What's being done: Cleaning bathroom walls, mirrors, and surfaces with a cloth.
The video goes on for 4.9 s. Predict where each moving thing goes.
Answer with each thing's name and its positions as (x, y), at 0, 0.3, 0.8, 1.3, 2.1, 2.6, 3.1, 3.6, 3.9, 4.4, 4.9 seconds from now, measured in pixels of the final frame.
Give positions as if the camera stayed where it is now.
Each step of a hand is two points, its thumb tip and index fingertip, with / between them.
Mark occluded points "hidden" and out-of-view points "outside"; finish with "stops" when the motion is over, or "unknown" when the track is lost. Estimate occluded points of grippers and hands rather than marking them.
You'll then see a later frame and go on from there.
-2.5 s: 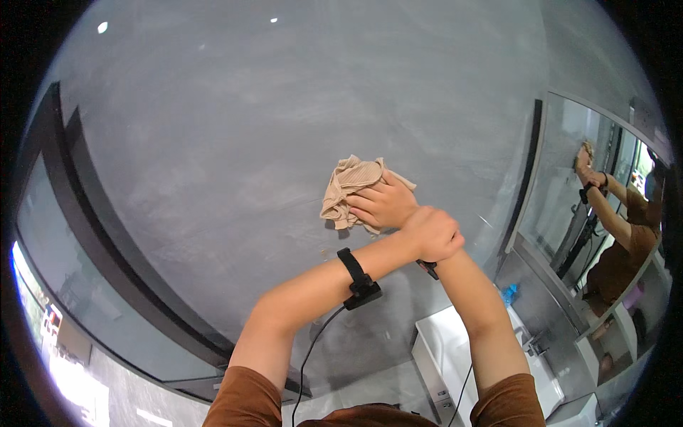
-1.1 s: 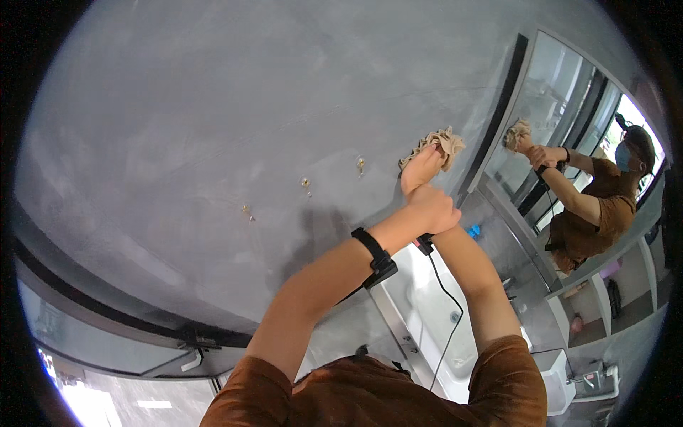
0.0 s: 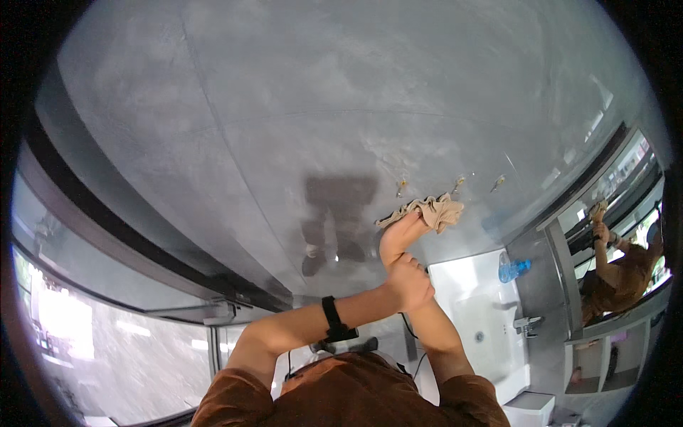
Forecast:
beige cleaning cloth: (430, 210) (416, 206) (378, 212) (278, 213) (383, 220) (463, 191) (501, 193) (506, 213) (499, 222) (482, 226) (493, 215)
left hand: (426, 289)/(413, 285) (411, 291)/(398, 284) (370, 303)/(361, 295) (331, 297)/(322, 290) (463, 263)/(457, 260) (487, 264)/(484, 259) (495, 251)/(488, 249) (498, 250)/(493, 249) (497, 252)/(492, 251) (481, 263)/(474, 257) (474, 266)/(473, 258)
right hand: (417, 206)/(439, 198) (399, 204)/(422, 194) (355, 207)/(381, 195) (253, 232)/(259, 213) (385, 231)/(382, 220) (447, 199)/(455, 188) (495, 192)/(498, 185) (500, 206)/(505, 205) (497, 217)/(500, 215) (489, 216)/(491, 215) (492, 212)/(487, 211)

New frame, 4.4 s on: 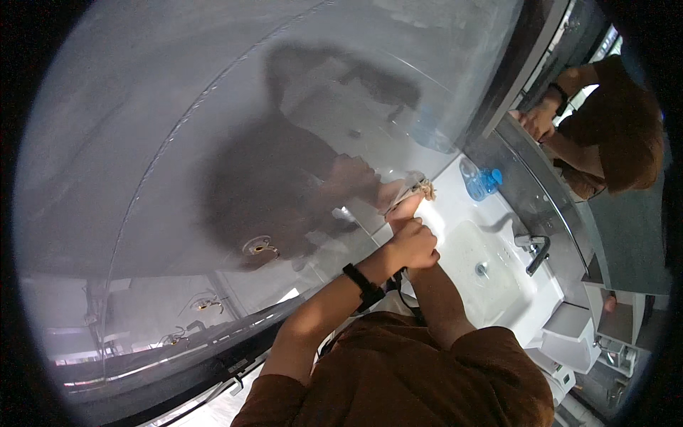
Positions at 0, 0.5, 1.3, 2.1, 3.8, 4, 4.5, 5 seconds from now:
beige cleaning cloth: (418, 192) (422, 178) (381, 217) (255, 329) (276, 319) (288, 309) (320, 275) (351, 241)
left hand: (433, 252)/(421, 247) (423, 266)/(419, 255) (392, 305)/(379, 299) (284, 374)/(275, 358) (290, 348)/(285, 334) (307, 336)/(302, 321) (344, 309)/(338, 288) (372, 303)/(372, 295)
right hand: (420, 176)/(425, 168) (418, 180)/(414, 172) (373, 224)/(382, 212) (244, 333)/(241, 327) (281, 316)/(268, 317) (296, 305)/(283, 306) (331, 273)/(316, 274) (367, 246)/(357, 243)

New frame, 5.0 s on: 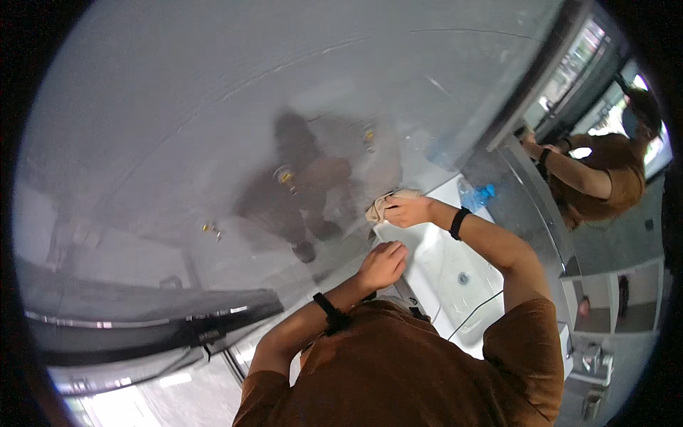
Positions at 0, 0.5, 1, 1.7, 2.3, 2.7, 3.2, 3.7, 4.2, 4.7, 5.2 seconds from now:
beige cleaning cloth: (386, 205) (551, 142) hidden hidden hidden hidden hidden (626, 79) hidden hidden hidden
left hand: (403, 254)/(405, 246) (472, 259)/(476, 258) (591, 292)/(598, 295) (604, 274)/(609, 275) (594, 256)/(598, 257) (591, 237)/(596, 238) (587, 261)/(593, 261) (610, 255)/(625, 248) (631, 248)/(650, 246) (639, 268)/(654, 263) (636, 300)/(645, 294)
right hand: (399, 212)/(391, 208) (542, 165)/(541, 154) unknown

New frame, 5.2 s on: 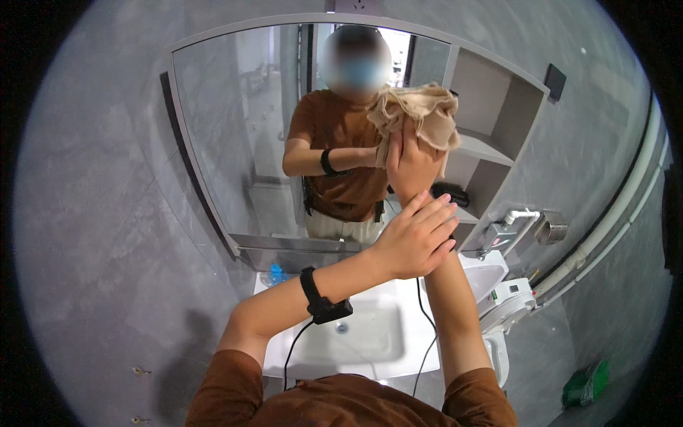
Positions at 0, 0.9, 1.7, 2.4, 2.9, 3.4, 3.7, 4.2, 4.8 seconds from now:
beige cleaning cloth: (418, 115) (283, 143) (232, 162) (323, 173) (394, 181) (363, 216) (333, 221) (260, 217) (280, 227)
left hand: (449, 244)/(456, 220) (335, 238)/(330, 233) (287, 224)/(286, 222) (389, 248)/(386, 243) (418, 270)/(411, 267) (380, 286)/(371, 284) (357, 286)/(348, 286) (308, 269)/(304, 271) (343, 267)/(344, 266)
right hand: (395, 131)/(407, 110) (262, 169)/(261, 153) (228, 192)/(227, 189) (317, 200)/(311, 190) (378, 193)/(384, 182) (339, 229)/(345, 220) (311, 237)/(314, 224) (255, 251)/(251, 245) (281, 247)/(283, 244)

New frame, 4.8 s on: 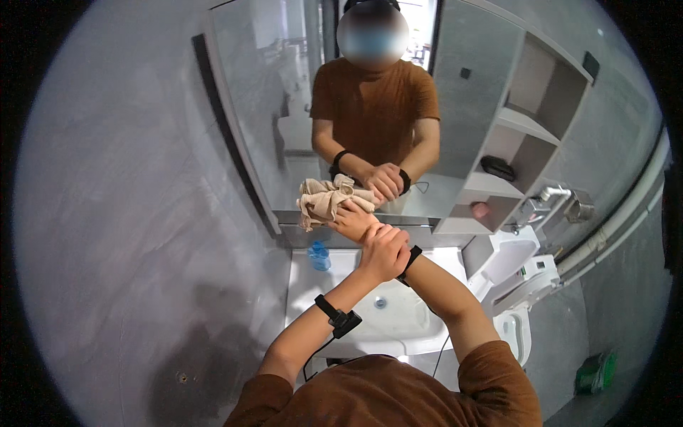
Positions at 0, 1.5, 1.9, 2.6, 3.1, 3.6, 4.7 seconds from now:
beige cleaning cloth: (331, 201) (463, 314) (459, 285) (438, 262) (413, 261) (440, 258) (450, 333)
left hand: (405, 242)/(406, 240) (459, 310)/(462, 307) (443, 311)/(447, 306) (432, 319)/(434, 316) (433, 321)/(436, 316) (432, 314)/(435, 307) (403, 363)/(408, 357)
right hand: (333, 222)/(334, 219) (457, 323)/(460, 311) (451, 289)/(455, 278) (430, 262)/(433, 254) (409, 270)/(403, 257) (440, 268)/(436, 252) (448, 341)/(449, 330)

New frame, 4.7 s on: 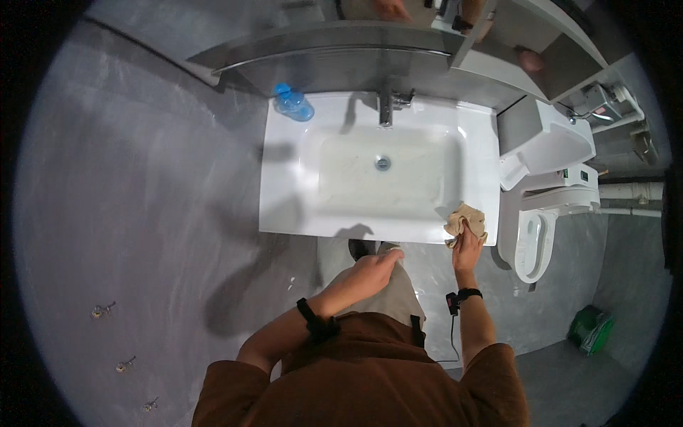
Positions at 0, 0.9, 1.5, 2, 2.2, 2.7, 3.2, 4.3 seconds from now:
beige cleaning cloth: (465, 223) (334, 232) (274, 223) (266, 175) (269, 166) (281, 247) (284, 236) (354, 244)
left hand: (391, 262)/(399, 254) (327, 281)/(329, 272) (307, 258)/(309, 255) (288, 245)/(292, 244) (290, 245)/(293, 244) (318, 292)/(319, 292) (341, 317)/(342, 316) (387, 324)/(384, 322)
right hand: (461, 233)/(464, 218) (334, 248)/(327, 233) (281, 236)/(269, 224) (265, 187)/(257, 171) (269, 181)/(259, 162) (287, 259)/(279, 257) (291, 226)/(283, 231) (369, 253)/(355, 246)

